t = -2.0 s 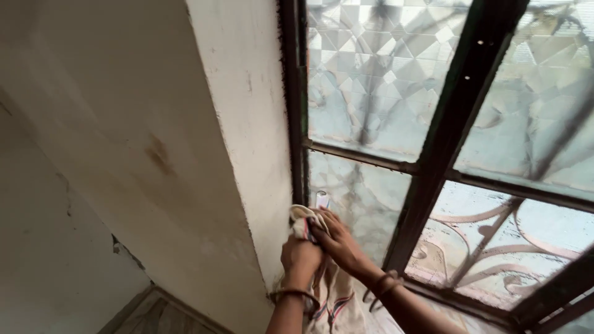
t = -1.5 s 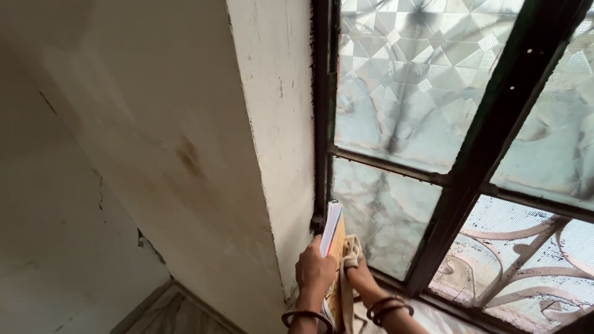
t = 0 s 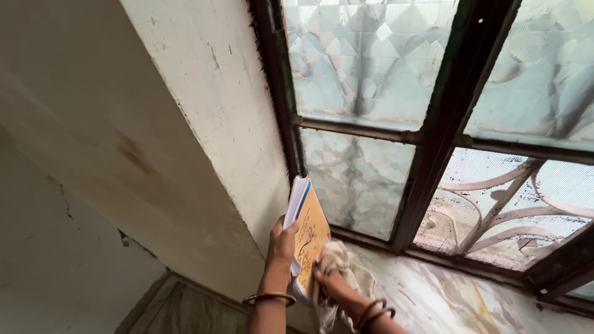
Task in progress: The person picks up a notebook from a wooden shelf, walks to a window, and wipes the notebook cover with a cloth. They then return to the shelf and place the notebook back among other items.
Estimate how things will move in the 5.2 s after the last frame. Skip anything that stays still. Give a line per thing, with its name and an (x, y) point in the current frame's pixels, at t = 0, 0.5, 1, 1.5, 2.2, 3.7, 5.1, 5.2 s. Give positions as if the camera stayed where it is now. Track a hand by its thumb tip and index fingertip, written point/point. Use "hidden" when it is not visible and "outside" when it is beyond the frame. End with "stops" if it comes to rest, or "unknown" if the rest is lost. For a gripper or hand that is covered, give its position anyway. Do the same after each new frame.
spiral notebook with orange cover: (308, 237) (305, 219) (334, 218) (347, 235) (333, 229) (318, 234) (310, 235) (307, 235)
cream cloth with stripes: (345, 276) (323, 238) (346, 242) (383, 194) (392, 178) (354, 248) (328, 226) (325, 225)
left hand: (296, 221)/(301, 212) (304, 204)/(312, 198) (325, 203)/(306, 177) (310, 217)/(315, 211) (311, 218)/(304, 215) (302, 210)/(299, 205) (304, 217)/(295, 214) (306, 218)/(297, 217)
right hand: (314, 276)/(314, 269) (300, 265)/(311, 229) (346, 231)/(349, 214) (374, 207)/(377, 188) (400, 174)/(400, 171) (345, 268)/(347, 254) (321, 230)/(319, 218) (315, 227)/(313, 214)

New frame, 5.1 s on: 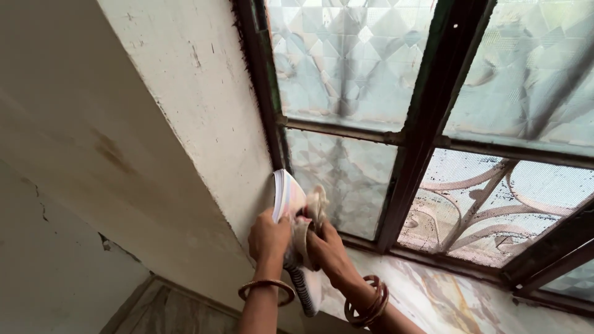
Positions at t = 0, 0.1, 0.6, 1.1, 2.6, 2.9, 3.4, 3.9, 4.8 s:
spiral notebook with orange cover: (293, 232) (291, 232) (302, 241) (301, 249) (313, 235) (349, 263) (319, 277) (316, 286) (310, 303)
cream cloth with stripes: (311, 223) (308, 221) (344, 267) (316, 190) (344, 263) (325, 273) (378, 178) (334, 252) (354, 267)
left hand: (287, 214)/(279, 211) (290, 215)/(281, 214) (287, 219)/(282, 212) (295, 223)/(295, 216) (341, 230)/(285, 232) (311, 236)/(287, 242) (279, 295)/(275, 291) unknown
right hand: (304, 226)/(302, 215) (297, 223)/(296, 211) (316, 303)/(327, 265) (319, 187)/(314, 170) (345, 269)/(339, 258) (333, 263)/(325, 255) (352, 231)/(344, 218) (317, 291)/(304, 258) (367, 272)/(358, 258)

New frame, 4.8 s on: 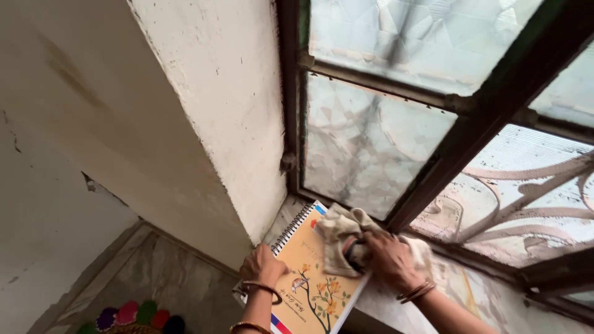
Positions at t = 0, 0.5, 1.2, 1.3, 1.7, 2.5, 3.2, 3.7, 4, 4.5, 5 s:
spiral notebook with orange cover: (304, 274) (321, 255) (310, 250) (311, 252) (321, 247) (313, 244) (319, 235) (320, 234) (329, 232) (334, 223) (348, 231)
cream cloth with stripes: (357, 241) (372, 237) (367, 215) (369, 218) (381, 238) (378, 242) (328, 206) (342, 220) (412, 201) (396, 228) (409, 244)
left hand: (289, 270)/(267, 255) (305, 244)/(305, 233) (271, 246)/(274, 238) (263, 248)/(268, 240) (264, 234)/(271, 227) (267, 232)/(247, 213) (282, 221)/(263, 211) (279, 214)/(265, 210) (279, 214)/(262, 213) (284, 220)/(264, 215) (315, 212)/(324, 193)
right hand: (372, 249)/(364, 232) (392, 220)/(382, 200) (355, 221)/(346, 192) (354, 212)/(357, 205) (375, 239)/(378, 211) (366, 216)/(368, 187) (313, 201)/(307, 178) (309, 201)/(304, 177) (401, 190)/(391, 162) (375, 240)/(375, 178) (386, 237)/(387, 194)

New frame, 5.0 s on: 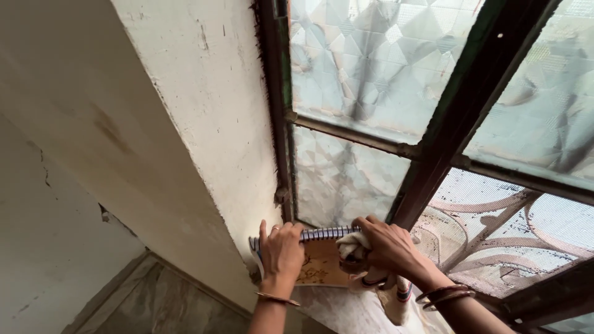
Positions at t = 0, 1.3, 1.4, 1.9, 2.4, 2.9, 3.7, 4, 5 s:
spiral notebook with orange cover: (320, 258) (327, 261) (325, 265) (298, 263) (300, 264) (308, 262) stops
cream cloth with stripes: (371, 269) (384, 237) (362, 222) (308, 242) (321, 246) (317, 223) (352, 250) (360, 266) (376, 251)
left hand: (293, 241)/(301, 223) (293, 247)/(299, 237) (289, 249)/(296, 240) (264, 248)/(268, 240) (263, 247)/(268, 238) (267, 247)/(270, 242) (266, 247)/(270, 239) (276, 239)/(263, 219) (308, 243)/(302, 242)
right hand: (352, 263)/(354, 225) (400, 225)/(394, 204) (374, 225)/(369, 207) (301, 248)/(291, 233) (346, 253)/(333, 237) (312, 236)/(307, 216) (359, 256)/(350, 227) (355, 261)/(360, 241) (386, 238)/(392, 212)

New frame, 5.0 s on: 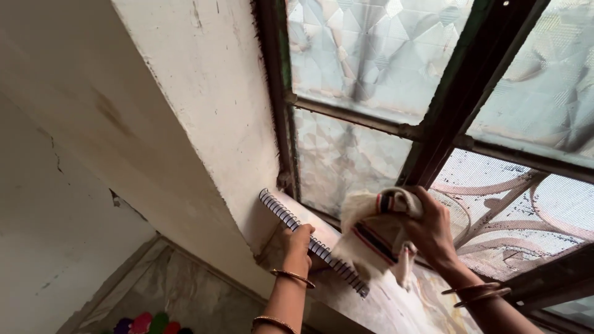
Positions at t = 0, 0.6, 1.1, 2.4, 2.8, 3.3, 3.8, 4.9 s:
spiral notebook with orange cover: (314, 246) (291, 255) (262, 254) (292, 258) (302, 254) (300, 261) (292, 246) (324, 253)
cream cloth with stripes: (376, 232) (365, 283) (356, 294) (317, 228) (299, 180) (311, 229) (350, 295) (431, 314)
purple and orange pen: hidden (329, 271) (324, 262) hidden (347, 288) hidden hidden (413, 252)
left hand: (311, 227)/(305, 226) (281, 229)/(278, 231) (254, 236)/(251, 235) (289, 232)/(286, 219) (302, 216)/(291, 209) (290, 231)/(284, 220) (282, 230)/(278, 215) (310, 234)/(299, 219)
right hand: (386, 219)/(392, 194) (367, 281)/(351, 252) (344, 272)/(348, 268) (304, 242)/(303, 229) (297, 202)/(294, 184) (316, 259)/(303, 238) (356, 248)/(357, 268) (438, 263)/(441, 257)

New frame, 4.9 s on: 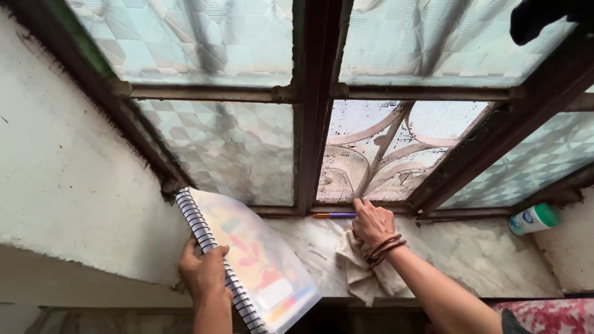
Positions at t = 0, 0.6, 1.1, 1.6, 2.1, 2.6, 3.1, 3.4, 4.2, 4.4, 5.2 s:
spiral notebook with orange cover: (249, 260) (241, 278) (232, 282) (225, 273) (234, 277) (212, 268) (225, 260) (225, 247) (210, 252) (216, 269) (213, 289)
cream cloth with stripes: (367, 264) (250, 237) (205, 226) (238, 224) (171, 198) (229, 198) (278, 219) (285, 224) (261, 273) (242, 268) (259, 256)
purple and orange pen: (336, 215) (301, 272) stops
left hand: (225, 246)/(208, 233) (214, 259)/(195, 244) (204, 245)/(191, 242) (193, 247)/(184, 232) (212, 239)/(202, 223) (210, 244)/(210, 221) (228, 232)/(231, 220) (231, 226)/(240, 214) (207, 255)/(199, 242) (203, 278)/(193, 262) (192, 303)/(183, 281)
right hand: (359, 216)/(360, 209) (272, 234)/(268, 209) (202, 234)/(195, 212) (228, 238)/(224, 221) (181, 216)/(178, 185) (216, 190)/(218, 187) (267, 227)/(263, 208) (267, 231)/(262, 214) (248, 258)/(250, 247) (221, 238)/(220, 227) (250, 249)/(242, 233)

